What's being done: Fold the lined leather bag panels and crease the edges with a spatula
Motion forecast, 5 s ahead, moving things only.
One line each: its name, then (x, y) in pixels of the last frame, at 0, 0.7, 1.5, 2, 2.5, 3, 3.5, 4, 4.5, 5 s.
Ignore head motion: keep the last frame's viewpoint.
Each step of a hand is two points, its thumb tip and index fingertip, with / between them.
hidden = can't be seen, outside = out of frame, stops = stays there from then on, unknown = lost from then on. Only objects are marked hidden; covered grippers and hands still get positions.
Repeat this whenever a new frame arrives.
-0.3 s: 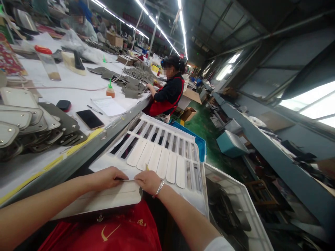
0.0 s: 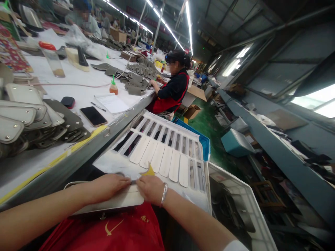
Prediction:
olive leather bag with cream base panel: (107, 202) (100, 196) (95, 195) (99, 195) (93, 194) (94, 195) (94, 196) (92, 194) (95, 193) (99, 192)
left hand: (122, 187)/(132, 186) (99, 183)/(113, 180) (65, 190)/(88, 181) (63, 193)/(85, 186) (119, 202)/(116, 210) (122, 198)/(120, 205) (120, 198)/(120, 202) (120, 196)/(119, 201) (106, 199)/(105, 197) (100, 197)/(97, 203)
right hand: (138, 188)/(138, 186) (130, 181)/(126, 177) (84, 181)/(81, 181) (117, 179)/(113, 178) (137, 203)/(135, 203) (139, 203)/(136, 204) (136, 200)/(141, 203) (135, 193)/(128, 216) (127, 194)/(116, 213) (112, 197)/(96, 217)

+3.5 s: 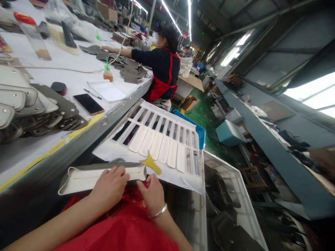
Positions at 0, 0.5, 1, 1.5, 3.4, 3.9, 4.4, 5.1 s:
olive leather bag with cream base panel: (98, 178) (96, 177) (99, 177) (103, 175) hidden (107, 174) (103, 176) (125, 164)
yellow forked spatula: (151, 164) (151, 164) (151, 164) (151, 164) (151, 164) (151, 162) (153, 165) (155, 170)
left hand: (124, 180)/(124, 184) (124, 178)/(124, 183) (110, 181)/(110, 180) (105, 180)/(103, 185) unknown
right hand: (139, 182)/(144, 184) (137, 176)/(132, 195) (130, 177)/(121, 193) (116, 180)/(103, 197) (139, 183)/(132, 192) (153, 172)/(155, 164) unknown

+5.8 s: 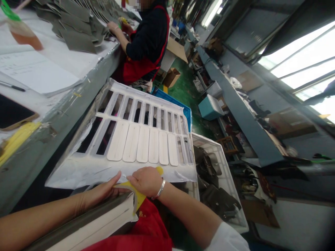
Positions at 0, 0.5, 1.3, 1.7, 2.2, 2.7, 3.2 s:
olive leather bag with cream base panel: (92, 227) (91, 230) (90, 231) (95, 234) outside outside outside
yellow forked spatula: (141, 190) (140, 190) (142, 191) (144, 194) (142, 201) (162, 211) (158, 211)
left hand: (126, 172)/(138, 201) (124, 184)/(127, 196) (122, 187)/(124, 197) (125, 190)/(127, 195) (122, 197)/(122, 197) (136, 206)/(140, 201) (135, 203)/(138, 198)
right hand: (128, 178)/(136, 181) (124, 180)/(133, 184) (124, 183)/(132, 185) (125, 186)/(131, 189) (124, 188)/(130, 187) (154, 187)/(155, 198) (153, 189)/(152, 202)

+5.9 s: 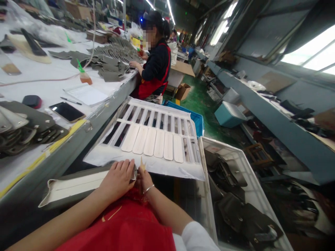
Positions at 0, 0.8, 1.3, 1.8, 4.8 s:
olive leather bag with cream base panel: (86, 184) (84, 185) (83, 183) (80, 182) (78, 186)
yellow forked spatula: (142, 167) (141, 181) (140, 180) hidden (120, 158)
left hand: (133, 177)/(133, 160) (126, 175)/(135, 159) (124, 172)/(137, 161) (121, 178)/(134, 161) (121, 181)/(127, 167)
right hand: (138, 165)/(135, 168) (140, 187)/(143, 180) (136, 184)/(140, 179) unknown

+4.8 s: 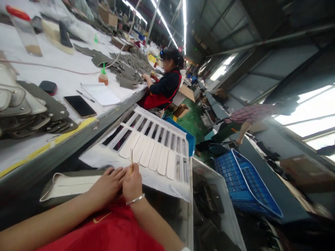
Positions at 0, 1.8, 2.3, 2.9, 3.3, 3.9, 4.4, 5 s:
olive leather bag with cream base panel: (84, 186) (90, 183) (93, 181) (91, 179) (99, 183) (95, 180) (92, 177) (83, 175)
yellow forked spatula: (131, 166) hidden (94, 160) (63, 164) (66, 165) (72, 169) (81, 170) (78, 159)
left hand: (124, 189)/(131, 176) (126, 198)/(131, 173) (35, 172)/(66, 168) (30, 175)/(63, 169) (40, 185)/(51, 183) unknown

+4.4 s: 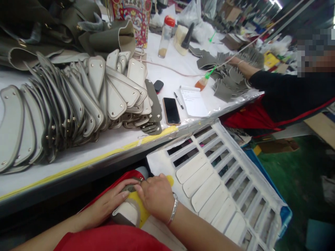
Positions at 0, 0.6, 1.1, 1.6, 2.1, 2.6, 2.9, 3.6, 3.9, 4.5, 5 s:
olive leather bag with cream base panel: (149, 227) (144, 224) (131, 231) (125, 227) (124, 239) (128, 237) (139, 247) outside (145, 246) (157, 233) (152, 235)
yellow forked spatula: (143, 201) (148, 193) (125, 196) (114, 193) (83, 238) outside outside outside outside (102, 242) outside
left hand: (127, 193)/(136, 181) (121, 187)/(133, 183) (119, 193)/(131, 189) (120, 191)/(129, 193) (121, 191)/(124, 198) (106, 207)/(126, 187) (114, 202)/(132, 200) (100, 193)/(127, 195) (103, 188)/(129, 193) (132, 191)/(137, 189) (124, 196)/(136, 188)
right hand: (135, 187)/(142, 189) (144, 171)/(151, 186) (127, 163)/(120, 192) (117, 163)/(108, 190) (102, 181)/(94, 207) outside outside (89, 247)/outside outside/(81, 238) (111, 243)/(102, 222) outside/(80, 245)

